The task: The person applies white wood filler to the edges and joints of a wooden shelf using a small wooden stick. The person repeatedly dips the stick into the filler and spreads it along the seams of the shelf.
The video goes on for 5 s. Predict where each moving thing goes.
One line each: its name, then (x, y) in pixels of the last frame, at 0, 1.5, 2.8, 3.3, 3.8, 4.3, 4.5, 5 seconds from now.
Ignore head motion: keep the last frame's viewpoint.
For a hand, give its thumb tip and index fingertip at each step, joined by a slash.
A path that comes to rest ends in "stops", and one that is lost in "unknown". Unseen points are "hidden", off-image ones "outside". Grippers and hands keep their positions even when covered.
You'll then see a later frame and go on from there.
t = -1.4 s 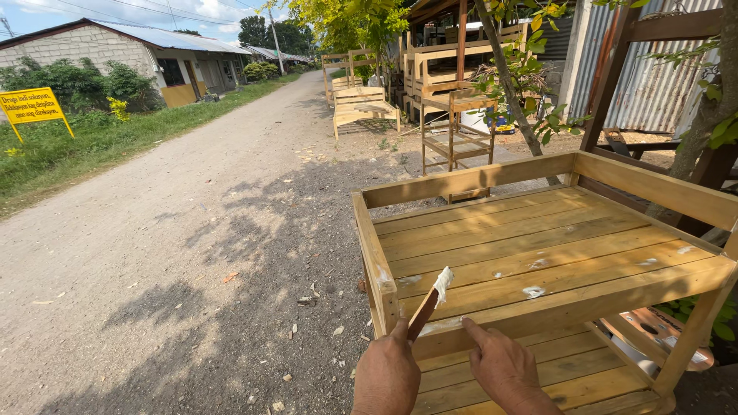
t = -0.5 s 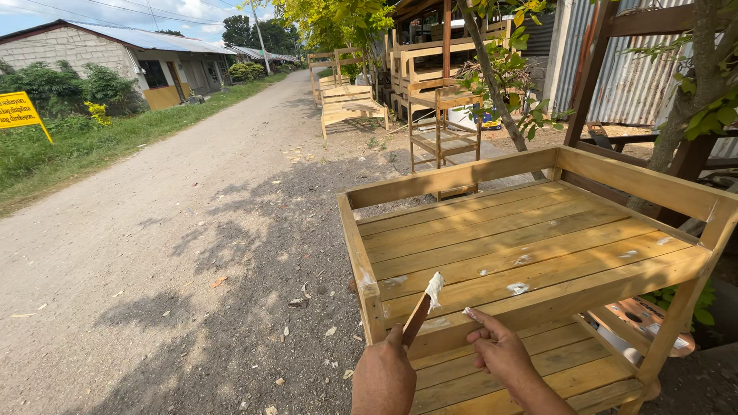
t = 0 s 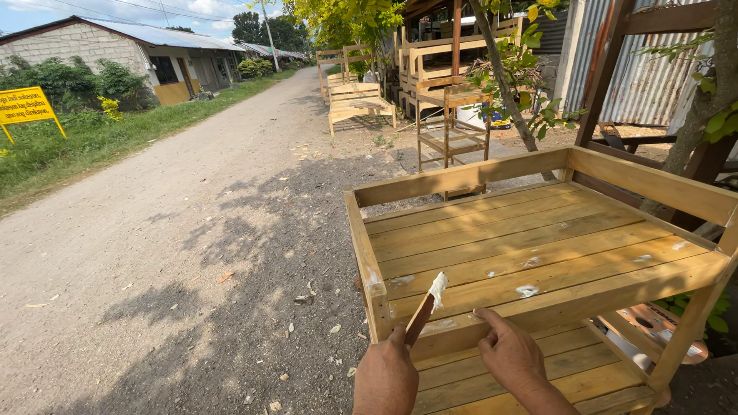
wooden stick tipped with white filler: (424, 309) (416, 305) (414, 303) (431, 303) (443, 302) (443, 297) (445, 296) (457, 293)
left hand: (404, 351)/(403, 341) (396, 346)/(395, 335) (394, 344)/(393, 324) (409, 344)/(408, 338) (424, 338)/(423, 334) (424, 336)/(424, 324) (426, 335)/(425, 327) (439, 330)/(436, 325)
right hand: (487, 341)/(479, 312) (479, 341)/(470, 315) (430, 362)/(420, 331) (469, 337)/(466, 299) (500, 339)/(495, 310) (469, 351)/(462, 317) (486, 348)/(478, 314) (481, 351)/(463, 315)

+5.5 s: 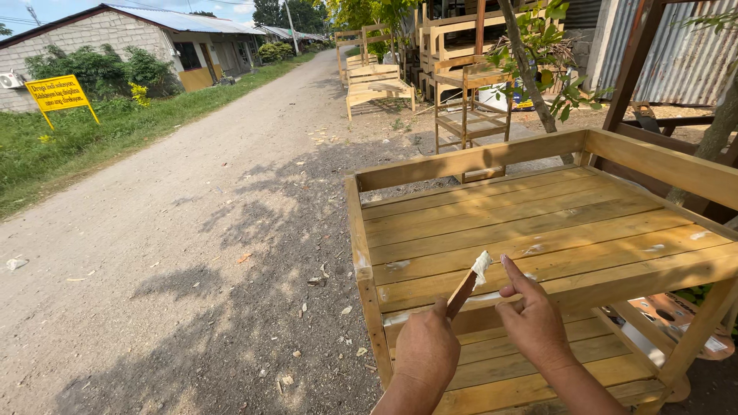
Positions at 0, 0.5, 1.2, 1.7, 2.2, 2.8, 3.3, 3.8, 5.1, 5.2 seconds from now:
left hand: (444, 321)/(445, 315) (440, 327)/(441, 321) (444, 317)/(443, 313) (449, 315)/(448, 315) (448, 316)/(447, 313) (456, 312)/(456, 311) (450, 309)/(450, 305) (441, 308)/(441, 306) (456, 307)/(457, 304) (456, 308)/(456, 306)
right hand: (502, 309)/(507, 260) (491, 315)/(491, 270) (518, 321)/(514, 295) (529, 323)/(527, 292) (529, 328)/(523, 293) (514, 329)/(504, 296) (506, 329)/(494, 295) (480, 332)/(468, 299) (544, 317)/(532, 290) (537, 318)/(527, 291)

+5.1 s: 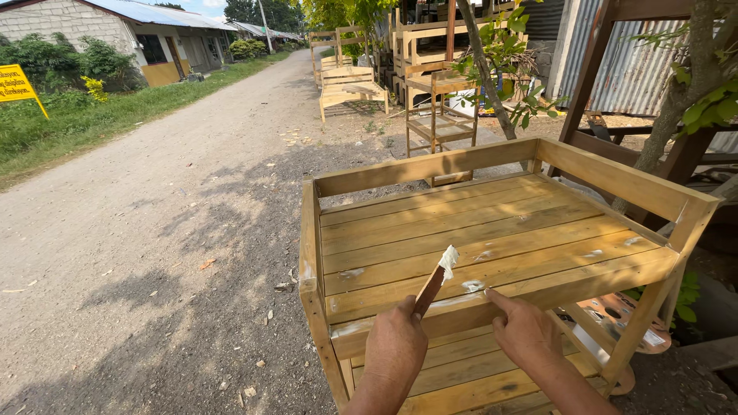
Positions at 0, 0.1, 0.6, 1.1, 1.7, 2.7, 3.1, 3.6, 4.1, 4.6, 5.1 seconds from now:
wooden stick tipped with white filler: (435, 282) (436, 283) (444, 282) (449, 288) (444, 289) (422, 290) (401, 289) stops
left hand: (415, 314)/(416, 310) (415, 314)/(416, 312) (423, 314)/(424, 311) (429, 318)/(429, 316) (425, 321)/(424, 316) (404, 324)/(405, 319) (383, 322)/(385, 319) (383, 321)/(385, 320) (379, 325)/(382, 320) (378, 328)/(380, 324) (381, 325)/(384, 317)
right hand: (502, 320)/(492, 294) (496, 321)/(487, 294) (508, 325)/(493, 302) (483, 314)/(468, 277) (490, 322)/(478, 296) (479, 325)/(471, 298) (437, 348)/(423, 304) (430, 337)/(421, 317) (443, 344)/(418, 311) (438, 341)/(432, 310) (438, 330)/(436, 322)

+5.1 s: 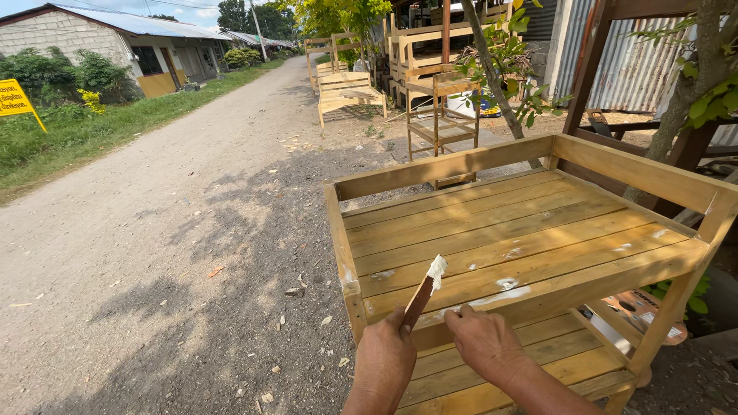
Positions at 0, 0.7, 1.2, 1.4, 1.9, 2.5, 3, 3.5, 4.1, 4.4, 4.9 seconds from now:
wooden stick tipped with white filler: (423, 292) (412, 297) (404, 302) (399, 305) (395, 315) (373, 318) stops
left hand: (405, 325)/(407, 318) (393, 334)/(396, 328) (388, 342)/(390, 332) (383, 345)/(386, 336) (384, 354)/(386, 340) (352, 365)/(354, 344) (355, 363)/(359, 342) (358, 365)/(365, 348) (358, 363)/(363, 343) stops
right hand: (459, 329)/(457, 322) (482, 338)/(470, 299) (443, 323)/(422, 300) (423, 343)/(414, 295) (426, 339)/(413, 310) (405, 358)/(390, 340) (410, 378)/(386, 332) (412, 384)/(388, 335) (406, 375)/(384, 334) (411, 381)/(390, 332) (394, 376)/(387, 317)

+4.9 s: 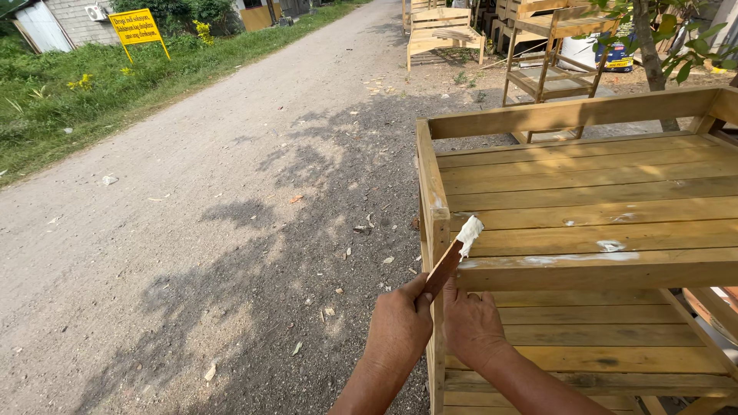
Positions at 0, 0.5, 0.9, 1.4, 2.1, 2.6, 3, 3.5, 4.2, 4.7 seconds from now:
right hand: (453, 318)/(456, 263) (465, 303)/(462, 258) (458, 309)/(451, 257) (458, 318)/(449, 261) (468, 291)/(468, 246) (469, 309)/(453, 278) (471, 321)/(455, 273) (469, 315)/(445, 273) (477, 326)/(453, 279) (476, 322)/(447, 279)

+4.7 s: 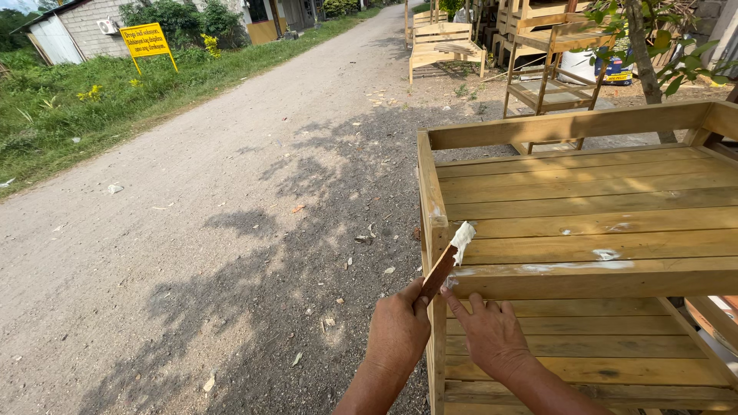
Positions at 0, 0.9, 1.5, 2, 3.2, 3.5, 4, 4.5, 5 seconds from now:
right hand: (476, 331)/(447, 287) (486, 335)/(453, 294) (466, 308)/(461, 263) (472, 331)/(452, 288) (476, 342)/(452, 297) (474, 341)/(448, 295) (482, 337)/(450, 299) stops

